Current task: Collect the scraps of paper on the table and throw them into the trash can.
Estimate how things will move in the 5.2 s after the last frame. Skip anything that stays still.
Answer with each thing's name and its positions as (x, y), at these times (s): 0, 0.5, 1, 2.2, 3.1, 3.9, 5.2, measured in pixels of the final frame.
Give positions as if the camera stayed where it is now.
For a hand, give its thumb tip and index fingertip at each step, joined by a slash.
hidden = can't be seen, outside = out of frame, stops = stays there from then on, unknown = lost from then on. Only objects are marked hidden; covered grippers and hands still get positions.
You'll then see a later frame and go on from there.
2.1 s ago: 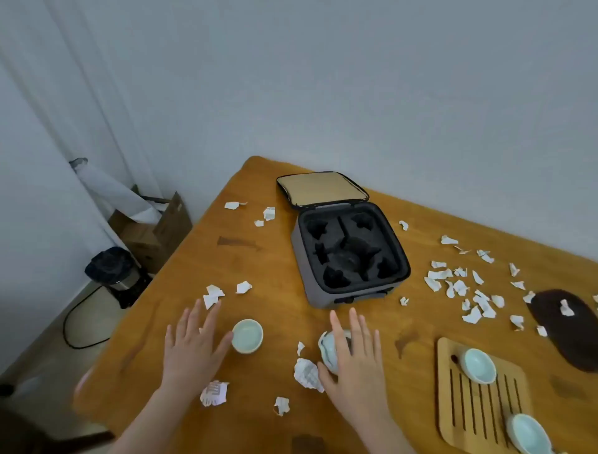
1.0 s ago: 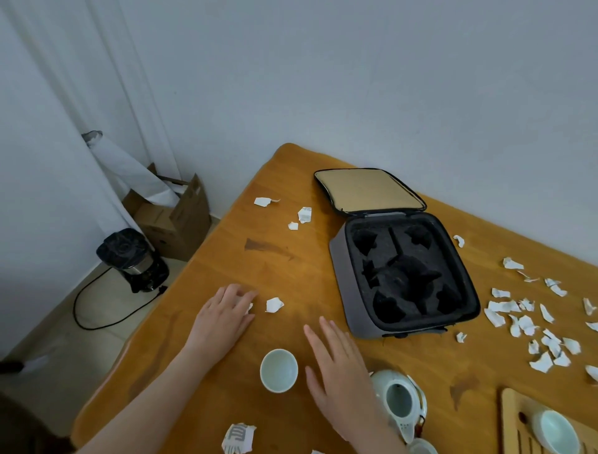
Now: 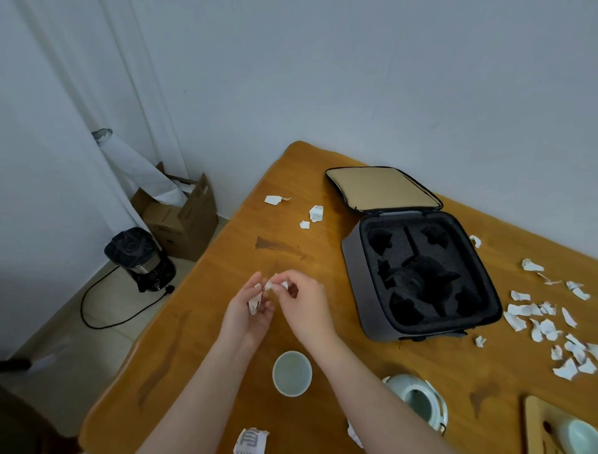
small bunch of white paper scraps: (254, 302) (263, 286) hidden hidden hidden hidden hidden
angular white paper scrap: (278, 285) (283, 291) (287, 296) (287, 296) (291, 294) (264, 316) hidden
white paper scrap with thin tail: (274, 199) (274, 199) (274, 199) (281, 188) hidden hidden hidden
folded white paper scrap: (316, 213) (316, 213) (316, 213) hidden (319, 284) (330, 312) hidden
printed paper scrap: (250, 442) (250, 442) (250, 442) (250, 442) (250, 442) (250, 442) (255, 423)
left hand: (261, 287)/(264, 274) (258, 268)/(273, 265) (253, 250)/(259, 265) (281, 185)/(274, 191) (307, 295)/(290, 274) (280, 292)/(271, 305) (273, 429)/(250, 409)
right hand: (274, 282)/(269, 279) (245, 278)/(252, 257) (297, 221)/(310, 200) (331, 228)/(321, 232) (333, 281)/(321, 282) (338, 318)/(326, 301) outside/(327, 446)

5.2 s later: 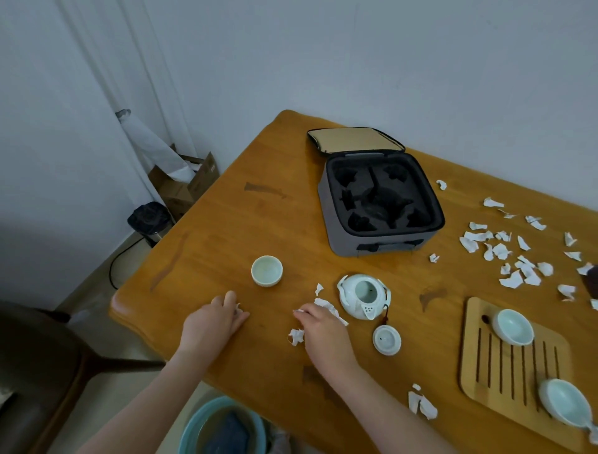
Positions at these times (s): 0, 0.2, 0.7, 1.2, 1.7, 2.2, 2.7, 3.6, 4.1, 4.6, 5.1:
small crumpled paper scrap: (296, 336) (296, 336) (296, 336) (286, 325) (290, 318) (318, 339) outside outside outside hidden hidden
large crumpled paper scrap: (330, 310) (330, 310) (330, 310) (318, 312) (315, 309) (348, 323) outside outside hidden hidden hidden
left hand: (250, 307)/(233, 296) (250, 301)/(235, 302) (254, 296)/(249, 302) (286, 322)/(286, 294) (290, 313)/(287, 312) (319, 329)/(324, 336) outside outside outside outside outside
right hand: (301, 348)/(293, 323) (283, 340)/(291, 315) (297, 351)/(290, 333) (330, 317)/(322, 292) (323, 312)/(314, 294) (348, 324)/(355, 297) outside outside outside outside outside

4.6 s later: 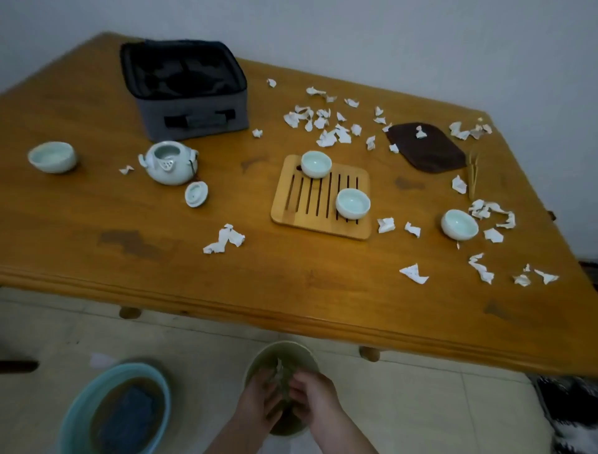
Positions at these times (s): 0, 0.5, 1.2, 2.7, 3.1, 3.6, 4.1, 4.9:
clump of crumpled white paper: (225, 239) (225, 239) (225, 237) (245, 212) (257, 204) (229, 187) (222, 197) (204, 196)
left hand: (273, 368)/(284, 375) (222, 333)/(242, 337) (159, 205)/(167, 211) (113, 158)/(122, 157) (143, 174)/(145, 161) (214, 172)/(227, 170) (220, 175)/(216, 166) (198, 168)/(214, 164)
right hand: (295, 375)/(288, 376) (235, 328)/(226, 336) (212, 239)/(221, 221) (241, 206)/(235, 199) (244, 196)/(247, 195) (212, 176)/(209, 167) (265, 163)/(263, 148) (242, 203)/(237, 200)

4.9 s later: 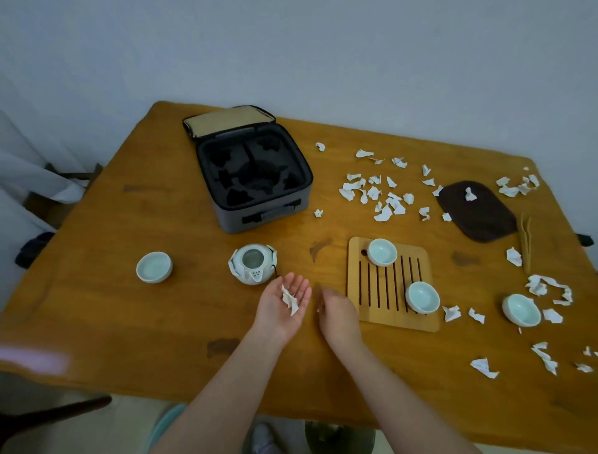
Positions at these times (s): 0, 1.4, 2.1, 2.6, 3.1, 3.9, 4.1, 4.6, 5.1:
triangular white paper scrap: (484, 368) (484, 368) (484, 368) (485, 363) (495, 282) hidden hidden hidden hidden
left hand: (286, 280)/(300, 275) (341, 260)/(357, 275) (361, 266)/(376, 279) (352, 269)/(365, 281) (313, 212)/(315, 191) (329, 209)/(334, 203) (350, 186)/(348, 181) (373, 182)/(360, 165) (366, 194)/(357, 197)
right hand: (323, 302)/(317, 298) (447, 311)/(444, 294) (497, 355)/(482, 328) (482, 356)/(477, 372) (479, 280)/(488, 288) (376, 209)/(389, 188) (374, 201)/(385, 177) (368, 189)/(372, 181) (378, 188)/(382, 195)

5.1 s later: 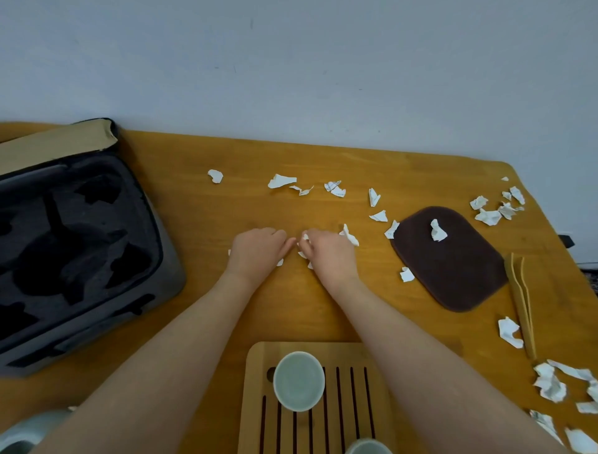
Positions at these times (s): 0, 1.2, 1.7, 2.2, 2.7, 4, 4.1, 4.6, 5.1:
pile of white paper scraps: (294, 246) outside outside outside outside outside stops
left hand: (287, 246)/(271, 256) outside outside outside outside outside outside outside outside
right hand: (303, 237)/(310, 248) outside outside outside outside outside outside outside outside

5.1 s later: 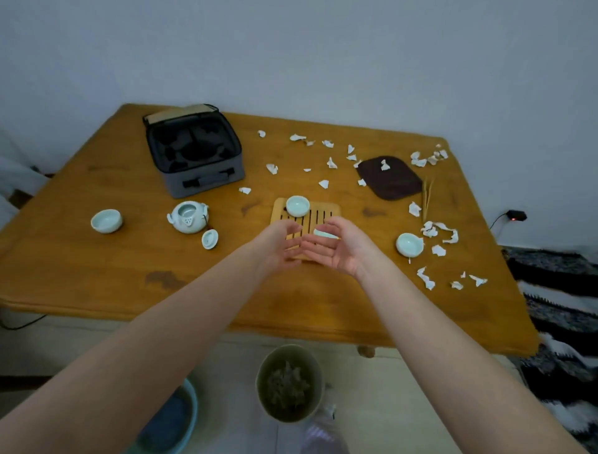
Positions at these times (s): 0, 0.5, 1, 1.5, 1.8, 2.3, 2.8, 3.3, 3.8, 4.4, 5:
long white paper scrap: (297, 138) (297, 138) (297, 138) (297, 138) (297, 138) (308, 138) (319, 144) hidden hidden hidden hidden
creased white paper scrap: (328, 143) (328, 143) (328, 143) (328, 143) (328, 143) (328, 143) (328, 143) (317, 142) (313, 141) (313, 141) (306, 144)
crumpled white paper scrap: (272, 168) (272, 168) (272, 168) (279, 162) (276, 153) (300, 147) (299, 145) (297, 142) (296, 140) hidden hidden
small white paper scrap: (323, 183) (323, 183) (323, 183) (326, 174) (324, 173) (329, 172) (334, 170) hidden hidden hidden hidden
flat white paper scrap: (245, 190) (245, 190) (245, 190) (245, 190) (245, 190) (245, 190) (245, 190) (245, 190) (245, 190) (245, 190) (257, 166)
left hand: (299, 227)/(306, 230) (300, 181)/(302, 183) (273, 163)/(274, 152) (281, 161)/(282, 157) (285, 153)/(267, 129) (310, 145)/(303, 129) (315, 145)/(316, 145) (311, 138)/(305, 145) (301, 136)/(302, 137) (247, 189)/(245, 180) (258, 165)/(254, 172)
right hand: (322, 222)/(313, 228) (330, 174)/(324, 182) (324, 178)/(330, 169) (323, 167)/(333, 159) (310, 165)/(323, 147) (303, 163)/(316, 144) (329, 152)/(343, 139) (312, 149)/(315, 143) (300, 166)/(306, 149) (315, 161)/(315, 147) (304, 149)/(309, 138)

